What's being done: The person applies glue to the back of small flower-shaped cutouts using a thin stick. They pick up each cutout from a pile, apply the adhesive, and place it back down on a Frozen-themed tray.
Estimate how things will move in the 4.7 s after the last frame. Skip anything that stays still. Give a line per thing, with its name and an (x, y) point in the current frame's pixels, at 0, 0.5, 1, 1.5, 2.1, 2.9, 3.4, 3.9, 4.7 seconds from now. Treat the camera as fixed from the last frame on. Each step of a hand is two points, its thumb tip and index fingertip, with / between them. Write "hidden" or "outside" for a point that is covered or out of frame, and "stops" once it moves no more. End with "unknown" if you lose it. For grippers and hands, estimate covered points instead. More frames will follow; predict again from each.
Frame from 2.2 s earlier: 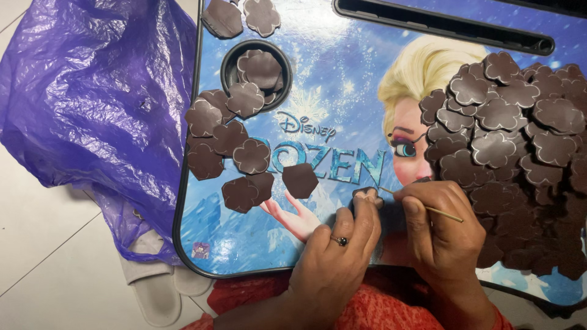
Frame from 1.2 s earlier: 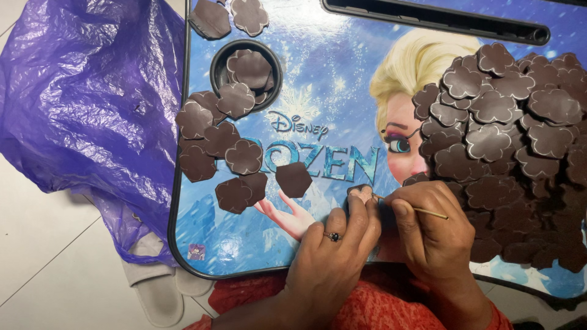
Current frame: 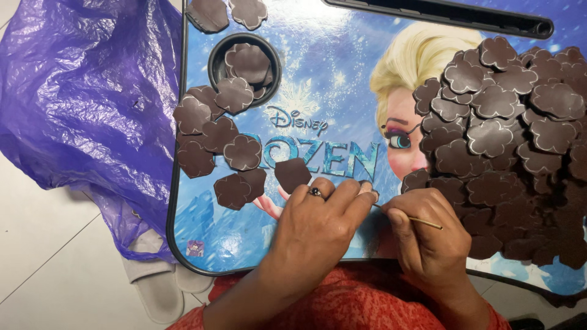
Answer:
thin yellowish stick: (407, 216) (410, 220) (395, 230) (399, 231) (377, 230) (379, 233) (380, 231) (376, 235) (455, 223)
tan flower template: (367, 194) (366, 194) (362, 197) (359, 198) (353, 199) (353, 199) (352, 200) (351, 199) (393, 206)
small brown leather cutout: (366, 192) (366, 195) (366, 196) (366, 196) (364, 197) (364, 198) (364, 197) (365, 197) (373, 209)
left hand: (354, 214)/(369, 191) (361, 208)/(371, 197) (360, 211)/(364, 200) (349, 210)/(361, 201) (342, 204)/(353, 196) (346, 205)/(352, 200) (345, 206)/(350, 201) (343, 206)/(350, 199) (410, 216)/(398, 200)
right hand: (390, 205)/(390, 209) (394, 209)/(394, 211) (379, 220)/(380, 220) (381, 221)/(383, 218) (359, 221)/(360, 218) (363, 220)/(366, 218) (363, 220)/(366, 218) (355, 226)/(356, 220) (441, 219)/(439, 203)

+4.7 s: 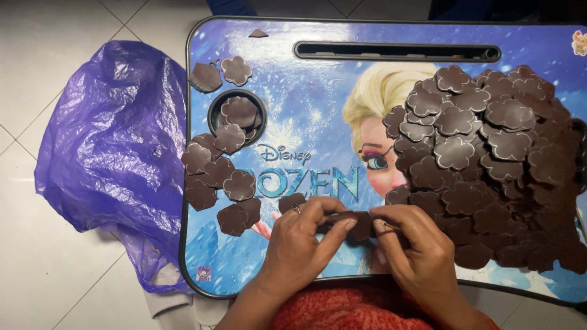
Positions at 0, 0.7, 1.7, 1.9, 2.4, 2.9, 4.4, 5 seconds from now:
thin yellowish stick: (391, 227) (450, 212) (411, 279) (383, 271) (342, 277) hidden hidden (355, 226)
tan flower template: (336, 216) (375, 219) (372, 246) (371, 251) (323, 262) (308, 242) hidden (352, 198)
small brown leather cutout: (359, 226) (384, 224) (399, 202) stops
purple plastic bag: (117, 151) (117, 151) (117, 151) (117, 151) (90, 185) (99, 164) (118, 112) (117, 143)
left hand: (349, 223)/(340, 212) (378, 226)/(377, 216) (391, 254)/(383, 242) (372, 280)/(362, 243) outside (59, 167)/(65, 164) (121, 129)/(119, 128) (135, 164)/(131, 161)
right hand: (380, 225)/(377, 212) (432, 219)/(421, 221) (407, 256)/(412, 238) (377, 255)/(381, 245) (335, 263)/(335, 254) (235, 209)/(198, 217) (333, 204)/(335, 194) (359, 204)/(365, 193)

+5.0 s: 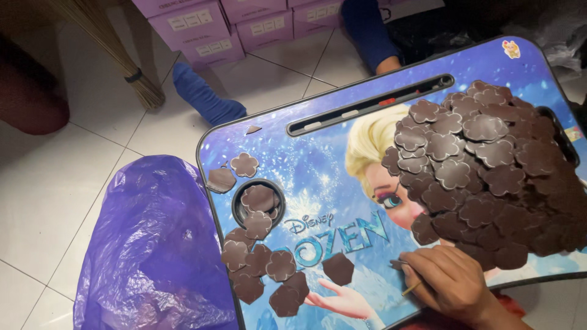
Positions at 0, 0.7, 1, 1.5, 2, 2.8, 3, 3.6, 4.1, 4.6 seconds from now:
thin yellowish stick: (412, 288) outside outside outside outside outside outside hidden hidden (384, 327)
tan flower template: (398, 262) outside outside (479, 322) (466, 327) (460, 319) (467, 323) outside (418, 327) outside
bunch of brown leather pieces: hidden hidden (139, 316) (284, 175) (281, 187) (290, 195) (273, 199) stops
long brown leather scrap: hidden outside outside (388, 174) (347, 174) (369, 175) (348, 170) outside (386, 318) (357, 309)
left hand: (187, 281)/(182, 279) outside outside (379, 179)/(345, 190) (345, 220)/(356, 210) (384, 197)/(376, 176) (396, 192)/(384, 182) (452, 302)/(458, 257) outside outside
right hand: (406, 265)/(408, 256) outside/(463, 323) outside (485, 318)/(486, 311) (473, 325)/(472, 315) (466, 314)/(467, 307) (474, 320)/(474, 311) outside (426, 321)/(418, 306) outside/(365, 319)

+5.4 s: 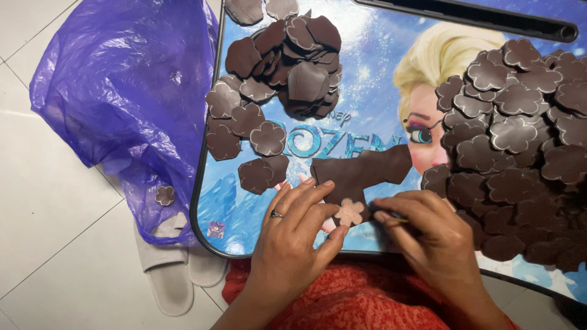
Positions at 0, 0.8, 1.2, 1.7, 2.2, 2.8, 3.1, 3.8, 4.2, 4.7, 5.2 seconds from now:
thin yellowish stick: (397, 219) (384, 215) (384, 216) (383, 218) (384, 218) (395, 223) (397, 225) (387, 231) (443, 250) (357, 273) (340, 265)
tan flower template: (349, 212) (354, 208) (354, 213) (354, 214) (354, 214) (360, 215) (360, 215) (356, 218) (340, 226) (332, 231) (321, 231)
left hand: (343, 229)/(333, 211) (348, 227)/(338, 211) (337, 224)/(337, 214) (350, 233)/(339, 218) (351, 231)/(336, 213) (354, 231)/(347, 215) (356, 231)/(346, 207) (354, 232)/(360, 218) (338, 265)/(338, 229) (328, 278)/(325, 243) (320, 268)/(314, 234)
right hand: (382, 216)/(382, 196) (371, 213)/(373, 193) (371, 215)/(372, 197) (371, 217)/(373, 201) (371, 216)/(372, 200) (380, 223)/(381, 206) (380, 224)/(381, 206) (379, 231)/(373, 208) (431, 238)/(408, 229) (343, 269)/(344, 261) (324, 257)/(325, 252)

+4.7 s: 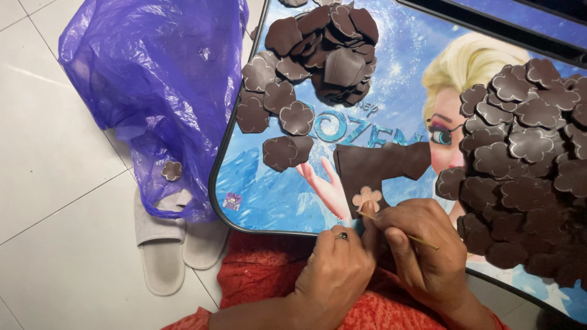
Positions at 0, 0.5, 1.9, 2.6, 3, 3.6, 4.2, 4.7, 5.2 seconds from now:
thin yellowish stick: (400, 230) (381, 223) (385, 195) (409, 193) (424, 193) (424, 205) (417, 214) (416, 219) (401, 221)
tan flower template: (367, 199) (352, 196) (358, 184) (370, 180) (384, 179) (397, 173) (394, 179) (389, 182) (378, 183)
left hand: (356, 245)/(358, 210) (350, 233)/(349, 199) (355, 227)/(354, 199) (362, 220)/(364, 197) (372, 219)/(379, 188) (381, 194)/(387, 178) (383, 197)/(387, 182) (378, 197)/(382, 185) (371, 197)/(374, 188)
right hand: (386, 225)/(386, 219) (365, 215)/(366, 210) (373, 186)/(376, 185) (394, 184)/(397, 184) (410, 184)/(411, 182) (410, 196)/(414, 195) (402, 206)/(406, 204) (407, 212)/(407, 210) (388, 214)/(391, 212)

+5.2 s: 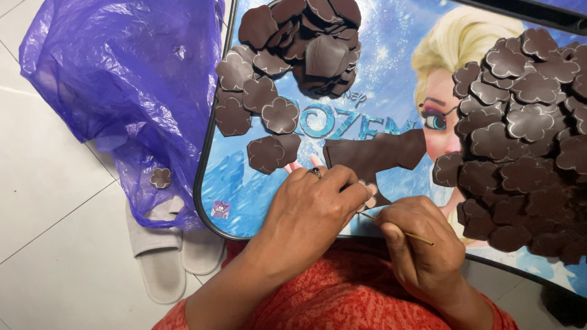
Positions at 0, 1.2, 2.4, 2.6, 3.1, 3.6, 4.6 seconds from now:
thin yellowish stick: (396, 228) (384, 228) (441, 202) (441, 179) (423, 190) (401, 220) (389, 160)
tan flower template: (366, 193) (353, 198) (421, 224) (421, 224) (421, 224) (432, 232) (392, 163)
hexagonal brown leather piece: hidden hidden (349, 156) (343, 162) (306, 170) (269, 156) (269, 156)
long brown leather scrap: (369, 157) (369, 157) (384, 196) (384, 171) (386, 164) (387, 171) (373, 176)
left hand: (362, 203)/(364, 192) (352, 198)/(353, 195) (357, 177)/(348, 137) (348, 179)/(350, 162) (325, 183)/(311, 158) (367, 203)/(371, 166) (353, 193)/(351, 165)
right hand: (381, 221)/(384, 219) (366, 220)/(370, 215) (419, 211)/(426, 177) (425, 191)/(445, 149) (422, 193)/(427, 167) (388, 234)/(399, 200) (378, 168)/(375, 148)

